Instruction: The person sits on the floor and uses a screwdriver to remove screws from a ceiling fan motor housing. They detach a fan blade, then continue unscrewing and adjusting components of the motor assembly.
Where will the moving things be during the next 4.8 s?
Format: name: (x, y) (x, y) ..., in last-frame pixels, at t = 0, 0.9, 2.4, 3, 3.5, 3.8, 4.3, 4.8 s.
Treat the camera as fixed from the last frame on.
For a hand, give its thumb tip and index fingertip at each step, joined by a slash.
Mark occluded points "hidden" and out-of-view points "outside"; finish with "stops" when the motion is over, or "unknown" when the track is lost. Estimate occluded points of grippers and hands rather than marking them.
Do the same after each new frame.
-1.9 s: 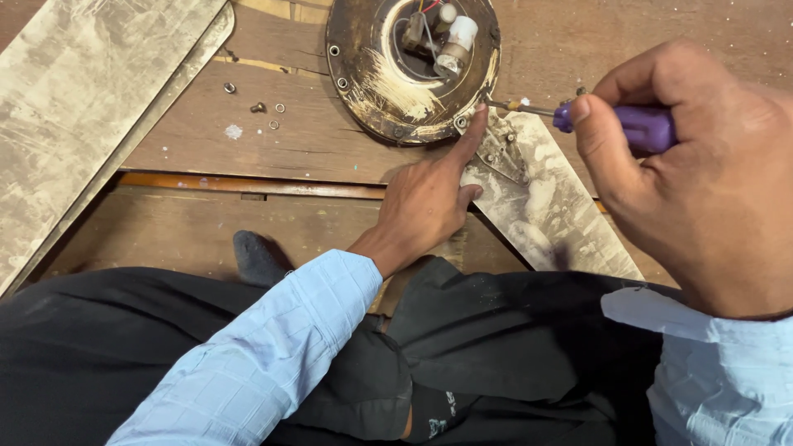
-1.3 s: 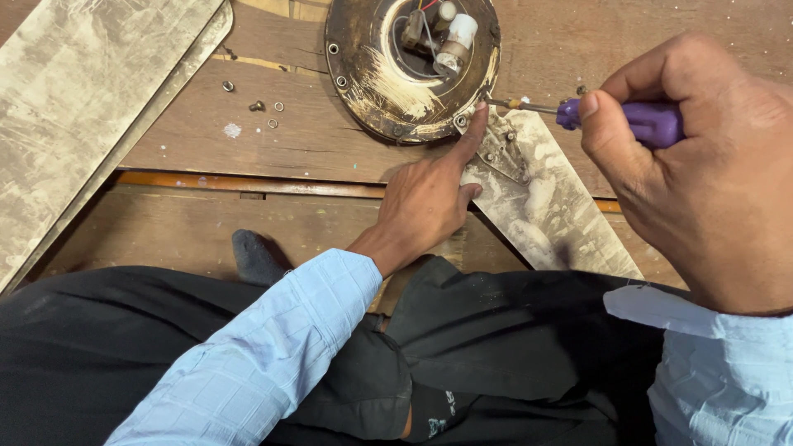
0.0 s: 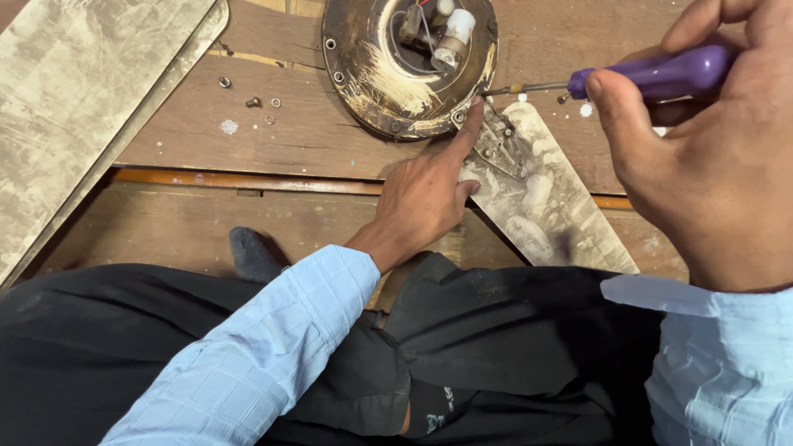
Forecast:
purple-handled screwdriver: (587, 84) (583, 101) (583, 104) (588, 113) (588, 111) (583, 112) (588, 117) (591, 107)
right hand: (618, 87)/(674, 51) (594, 105)/(622, 91) (600, 112)/(616, 121) (612, 94)/(621, 86) (602, 94)/(616, 86) (605, 109)/(626, 66) (607, 89)/(620, 84) (590, 113)/(630, 74)

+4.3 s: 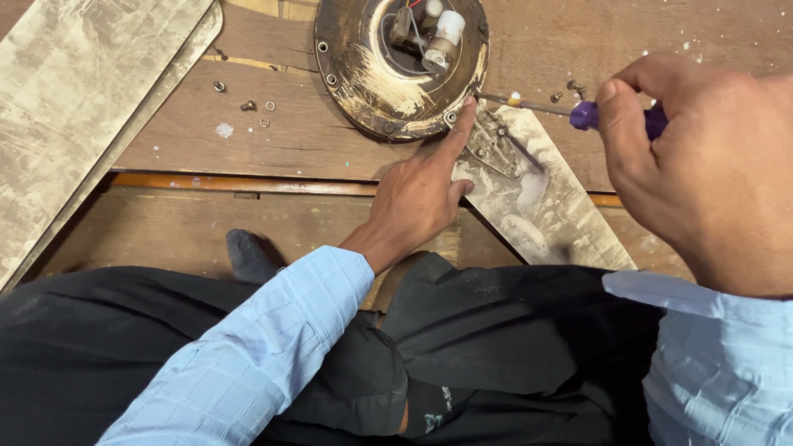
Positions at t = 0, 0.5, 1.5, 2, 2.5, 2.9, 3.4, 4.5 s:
purple-handled screwdriver: (580, 115) (583, 105) (584, 106) (583, 108) (589, 102) (578, 95) (579, 86) (643, 69)
right hand: (599, 87)/(612, 82) (582, 112)/(621, 72) (613, 88)/(623, 76) (578, 115)/(612, 92) (605, 106)/(632, 57) (596, 111)/(641, 87) (591, 101)/(636, 60) (616, 72)/(608, 48)

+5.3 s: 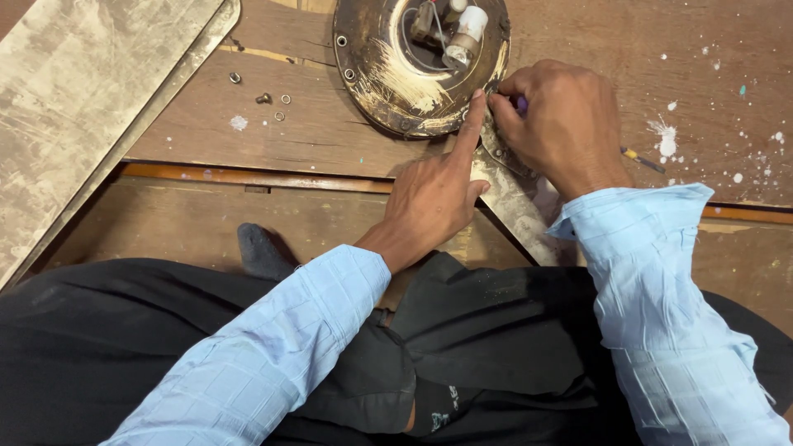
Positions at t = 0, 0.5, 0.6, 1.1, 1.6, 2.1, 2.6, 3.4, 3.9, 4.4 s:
purple-handled screwdriver: (564, 126) (575, 119) (583, 87) (637, 102) (631, 91) (623, 94) (654, 192) (710, 171) outside (518, 69)
dusty cream fan blade: (535, 217) (535, 217) (535, 217) (535, 217) (535, 217) (535, 217) (547, 228) outside outside (31, 60)
small metal screw: (493, 89) (502, 86) (526, 74) (587, 99) (591, 95) (586, 97) (581, 99) hidden hidden hidden
left hand: (483, 190)/(470, 91) (484, 192)/(469, 93) (486, 189)/(474, 88) (483, 186)/(492, 104) (485, 188)/(494, 98) (480, 187)/(483, 94) (474, 185)/(478, 96) (484, 236)/(533, 127) (328, 202)/outside (49, 183)/outside
right hand: (496, 98)/(505, 88) (517, 82)/(515, 77) (535, 73)/(537, 63) (591, 105)/(598, 87) (603, 98)/(599, 78) (592, 97)/(593, 82) (480, 217)/(557, 111) (521, 230)/(555, 75) (330, 127)/(332, 59) unknown

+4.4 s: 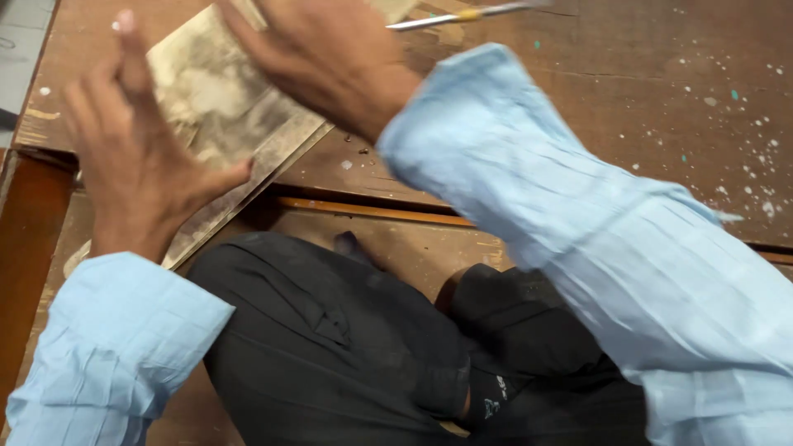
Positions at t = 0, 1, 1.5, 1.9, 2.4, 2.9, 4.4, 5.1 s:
purple-handled screwdriver: (553, 91) (595, 164) (595, 147) (589, 164) (584, 181) hidden (577, 184) hidden
dusty cream fan blade: (254, 74) (212, 135) stops
small metal washer: (531, 114) (531, 114) (531, 114) (531, 114) (531, 114) (526, 127) stops
left hand: (238, 152)/(118, 46) (211, 218)/(116, 154) (401, 104)/(400, 102) (423, 120)/(416, 119) (470, 188)/(461, 179) (463, 211)/(465, 194) (460, 221)/(464, 196) (480, 173)/(470, 167)

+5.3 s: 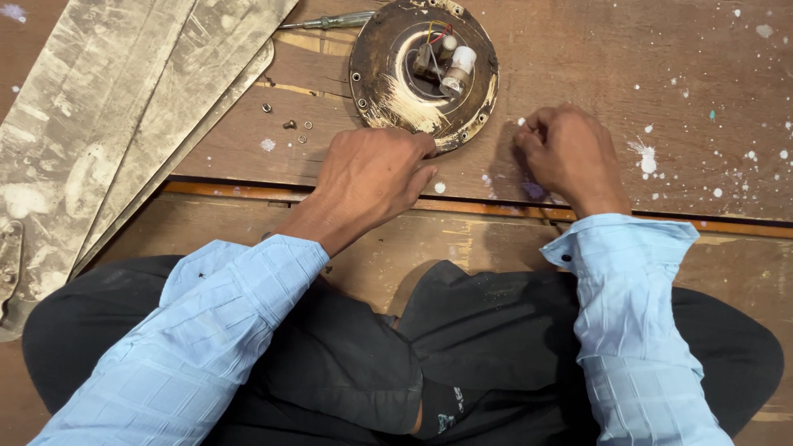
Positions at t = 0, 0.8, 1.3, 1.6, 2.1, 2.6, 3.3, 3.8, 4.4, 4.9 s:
purple-handled screwdriver: hidden hidden hidden hidden hidden hidden (516, 155) (518, 159) (501, 164) hidden
small metal washer: (462, 136) (462, 136) (465, 135) (465, 136) (548, 120) hidden hidden hidden hidden hidden
small metal washer: (362, 103) (362, 103) (362, 103) (362, 103) (362, 103) (362, 103) (356, 87) (359, 86) (440, 152) (523, 124)
left hand: (432, 171)/(424, 156) (432, 183)/(417, 166) (429, 186)/(415, 161) (428, 187)/(416, 159) (428, 185)/(420, 158) (419, 167)/(413, 155) (358, 94)/(338, 107) (356, 92)/(350, 99) (433, 157)/(430, 164) (438, 181)/(433, 179)
right hand: (517, 136)/(525, 136) (518, 126)/(523, 119) (469, 148)/(469, 128) (473, 145)/(477, 130) (552, 125)/(557, 120) (544, 134)/(549, 127) (455, 122)/(461, 115) (455, 126)/(461, 118) (446, 166)/(440, 150) (521, 143)/(522, 135)

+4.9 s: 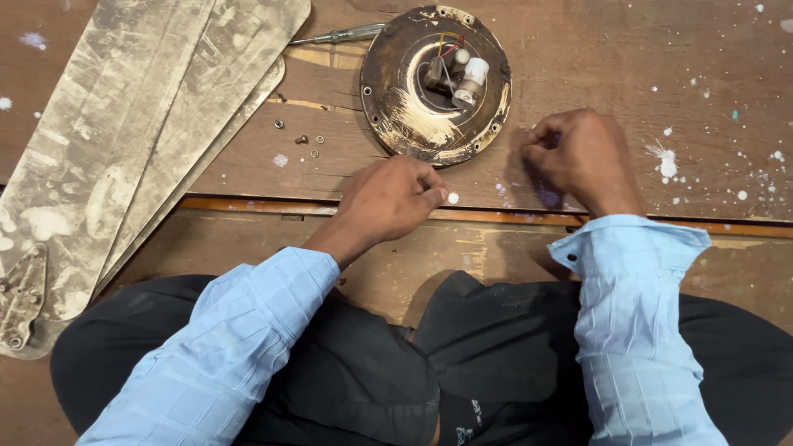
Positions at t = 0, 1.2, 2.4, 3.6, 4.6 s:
purple-handled screwdriver: hidden hidden (540, 123) (545, 122) (582, 127)
small metal washer: (367, 90) (367, 90) (363, 68) (362, 83) hidden
left hand: (445, 198)/(440, 195) (357, 97)/(354, 85) (350, 89)/(357, 71) (354, 88)/(346, 96) (348, 119)/(327, 128)
right hand: (527, 157)/(528, 149) (500, 115)/(509, 104) (501, 112)/(509, 101) (504, 108)/(514, 99) (580, 86)/(559, 71)

